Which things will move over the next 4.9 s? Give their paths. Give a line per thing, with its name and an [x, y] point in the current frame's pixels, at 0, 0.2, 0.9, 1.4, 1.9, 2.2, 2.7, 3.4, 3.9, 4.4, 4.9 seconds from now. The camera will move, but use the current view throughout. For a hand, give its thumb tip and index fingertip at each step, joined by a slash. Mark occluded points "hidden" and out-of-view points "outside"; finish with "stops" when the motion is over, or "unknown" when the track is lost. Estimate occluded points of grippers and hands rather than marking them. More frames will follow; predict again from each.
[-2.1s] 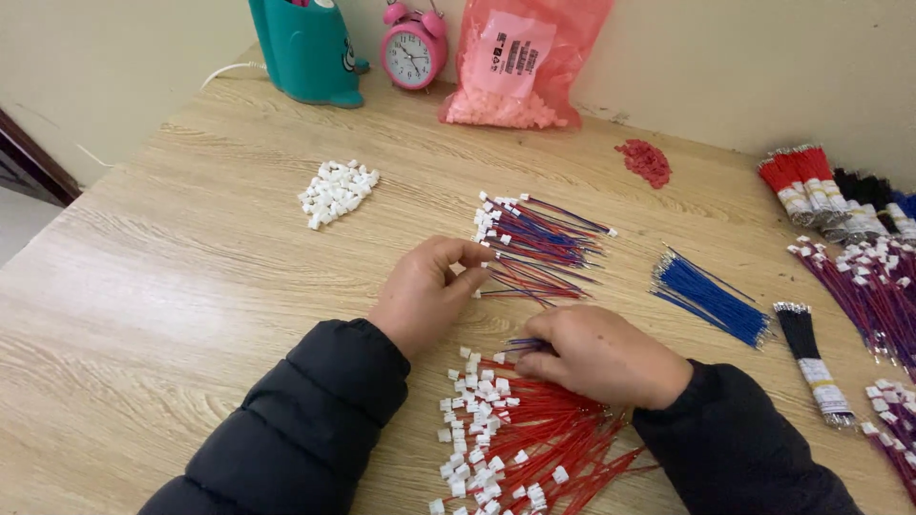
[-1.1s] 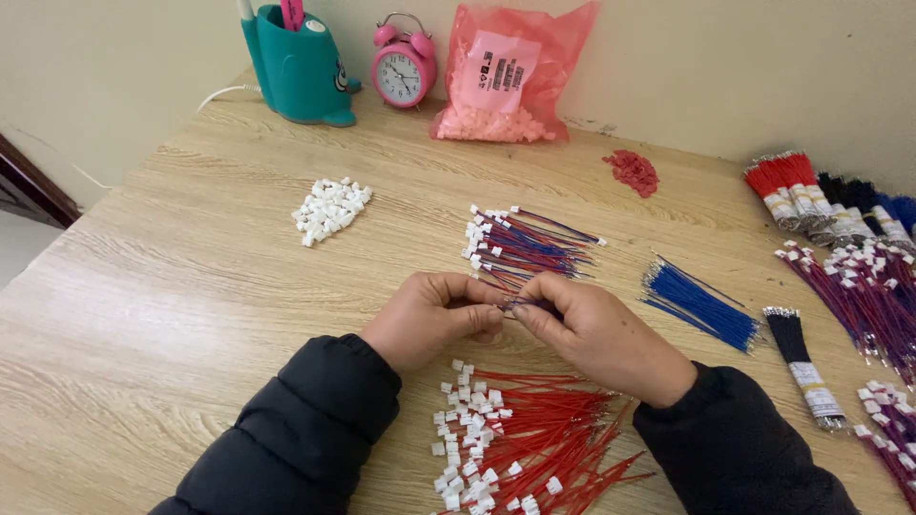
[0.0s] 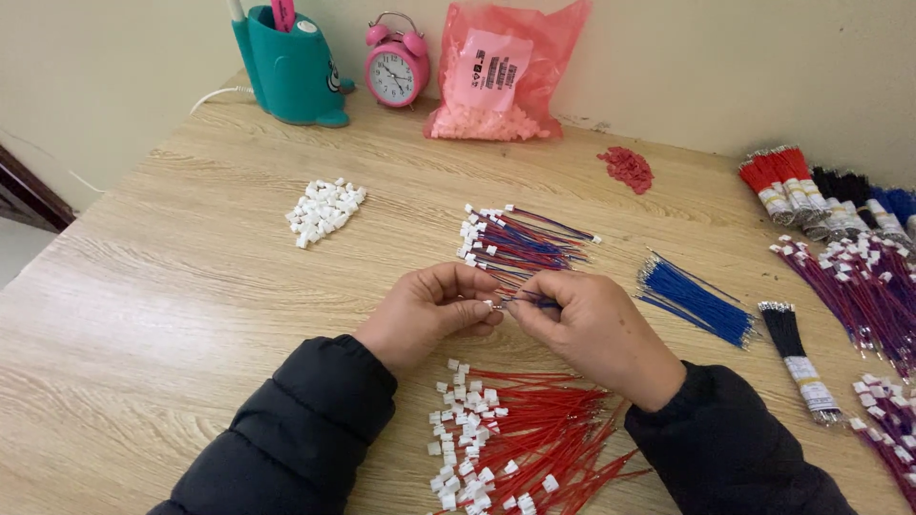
small bunch of blue wires: [538, 300] [538, 299] [522, 331] [512, 353] [517, 348] [532, 324] [527, 290] [528, 294] [533, 298] [529, 302] [523, 305]
red wire with white connector: [507, 306] [508, 306] [518, 305] [514, 280] [519, 285] hidden hidden hidden hidden hidden hidden
red wire with white connector: hidden hidden hidden hidden hidden [502, 320] [526, 333] [517, 318] [503, 307] [503, 303] [502, 298]
left hand: [488, 310]/[494, 289] [490, 310]/[495, 288] [487, 301]/[486, 281] [472, 289]/[477, 273] [475, 287]/[486, 282] [476, 274]/[492, 294] [487, 298]/[494, 299] [491, 296]/[497, 297] stops
right hand: [520, 310]/[519, 312] [518, 309]/[522, 311] [530, 280]/[520, 279] [500, 371]/[513, 366] [505, 372]/[518, 364] [518, 338]/[526, 338] [527, 298]/[522, 312] [520, 294]/[515, 301] [514, 308]/[511, 311] [510, 307]/[514, 311] [503, 305]/[511, 314]

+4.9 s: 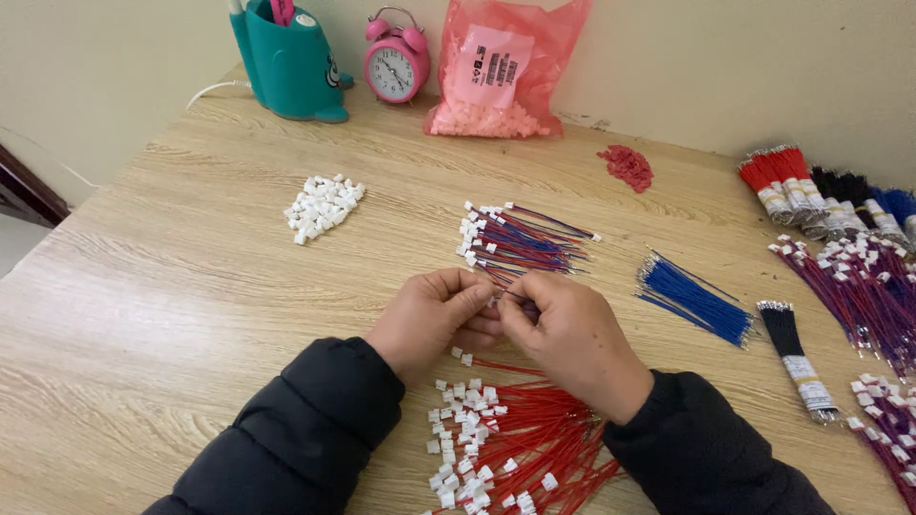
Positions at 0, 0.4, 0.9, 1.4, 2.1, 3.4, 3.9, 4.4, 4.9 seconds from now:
small bunch of blue wires: [524, 303] [515, 323] [505, 345] [527, 302] hidden hidden hidden hidden hidden
red wire with white connector: [502, 296] [515, 295] [517, 284] hidden hidden hidden hidden hidden hidden
red wire with white connector: [520, 369] [520, 369] [494, 363] [509, 318] [521, 329] [520, 330] [525, 337] [502, 303] [523, 295]
left hand: [489, 288]/[495, 296] [485, 282]/[489, 284] [479, 285]/[485, 276] [495, 316]/[504, 306] [484, 306]/[495, 295] [491, 312]/[500, 300] [493, 307]/[499, 296] [483, 296]/[483, 282] [470, 301]/[493, 287]
right hand: [503, 303]/[511, 312] [527, 271]/[520, 273] [501, 364]/[515, 356] [522, 322]/[529, 323] [509, 297]/[501, 307] [514, 316]/[518, 321] [512, 304]/[511, 310] [511, 323]/[514, 318] [505, 366]/[519, 362]

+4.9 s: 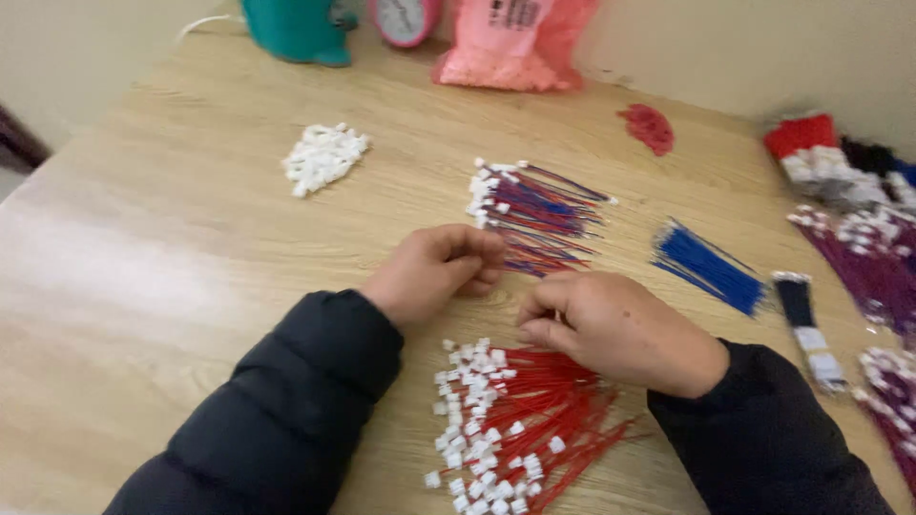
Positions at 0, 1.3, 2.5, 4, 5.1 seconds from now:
small bunch of blue wires: hidden [686, 252] [537, 266] [548, 260] [534, 318]
red wire with white connector: hidden [534, 296] [512, 268] [520, 267] [530, 253]
left hand: [479, 263]/[503, 248] [489, 276]/[498, 254] [504, 260]/[507, 254] [499, 262]/[501, 244] [491, 253]/[493, 233]
right hand: [516, 330]/[530, 327] [670, 276]/[679, 283] [523, 266]/[513, 266] [529, 264]/[531, 275] [521, 347]/[523, 335]

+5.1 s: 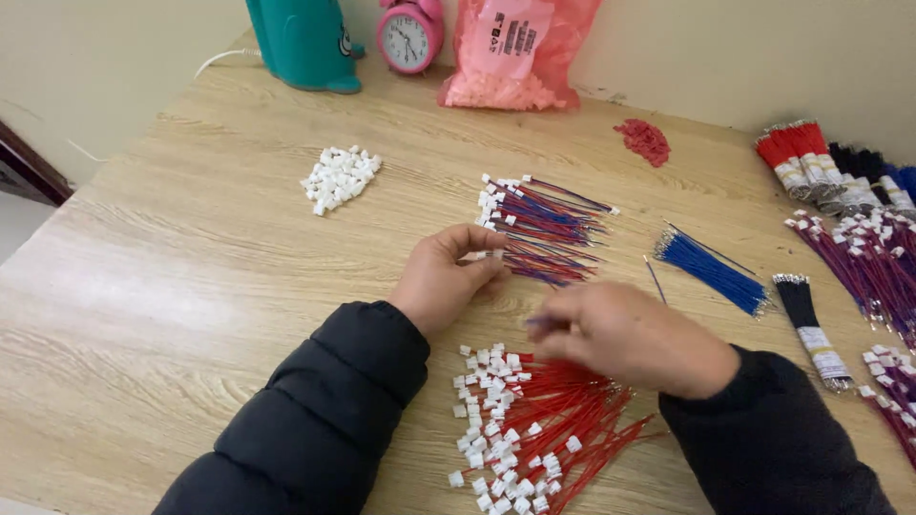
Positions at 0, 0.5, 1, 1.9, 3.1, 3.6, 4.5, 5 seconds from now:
small bunch of blue wires: [545, 323] [561, 293] [551, 260] [538, 272] [566, 269] [566, 268] [557, 241] [537, 321]
red wire with white connector: hidden [537, 305] [558, 304] [531, 275] [533, 274] [533, 275] [543, 274] [543, 263]
red wire with white connector: hidden hidden [553, 347] [553, 347] [553, 347] [553, 347] [553, 347] [525, 335]
left hand: [501, 265]/[503, 246] [522, 297]/[541, 285] [513, 281]/[525, 269] [513, 268]/[518, 271] [511, 266]/[524, 264] [511, 267]/[523, 266] [503, 263]/[512, 260] [501, 261]/[506, 242]
right hand: [535, 351]/[536, 340] [542, 312]/[550, 316] [563, 265]/[556, 273] [542, 271]/[536, 281] [547, 271]/[547, 269] [546, 271]/[546, 268] [557, 245]/[550, 244] [532, 341]/[543, 333]

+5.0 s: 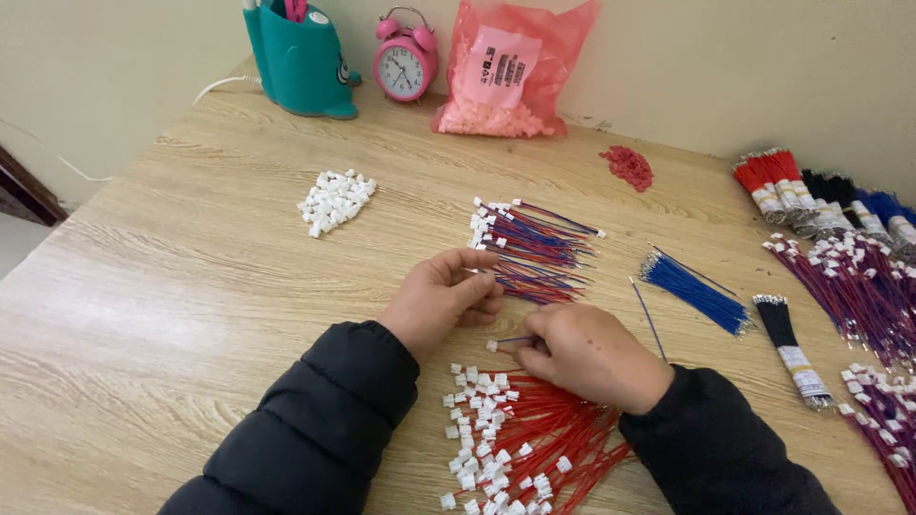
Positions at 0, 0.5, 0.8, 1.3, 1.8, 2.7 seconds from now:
small bunch of blue wires: [527, 339] [543, 303] [537, 293] [540, 295] [545, 292] [549, 289]
red wire with white connector: [515, 353] [526, 309] [531, 313] [522, 299] stops
left hand: [491, 280]/[496, 262] [507, 309]/[513, 301] [504, 302]/[512, 295] [510, 299]/[514, 292] [503, 291]/[507, 281] [504, 290]/[508, 282]
right hand: [522, 359]/[533, 350] [535, 317]/[541, 310] [531, 289]/[523, 294] [528, 300]/[525, 301] [532, 293]/[525, 293] [532, 296]/[529, 294]

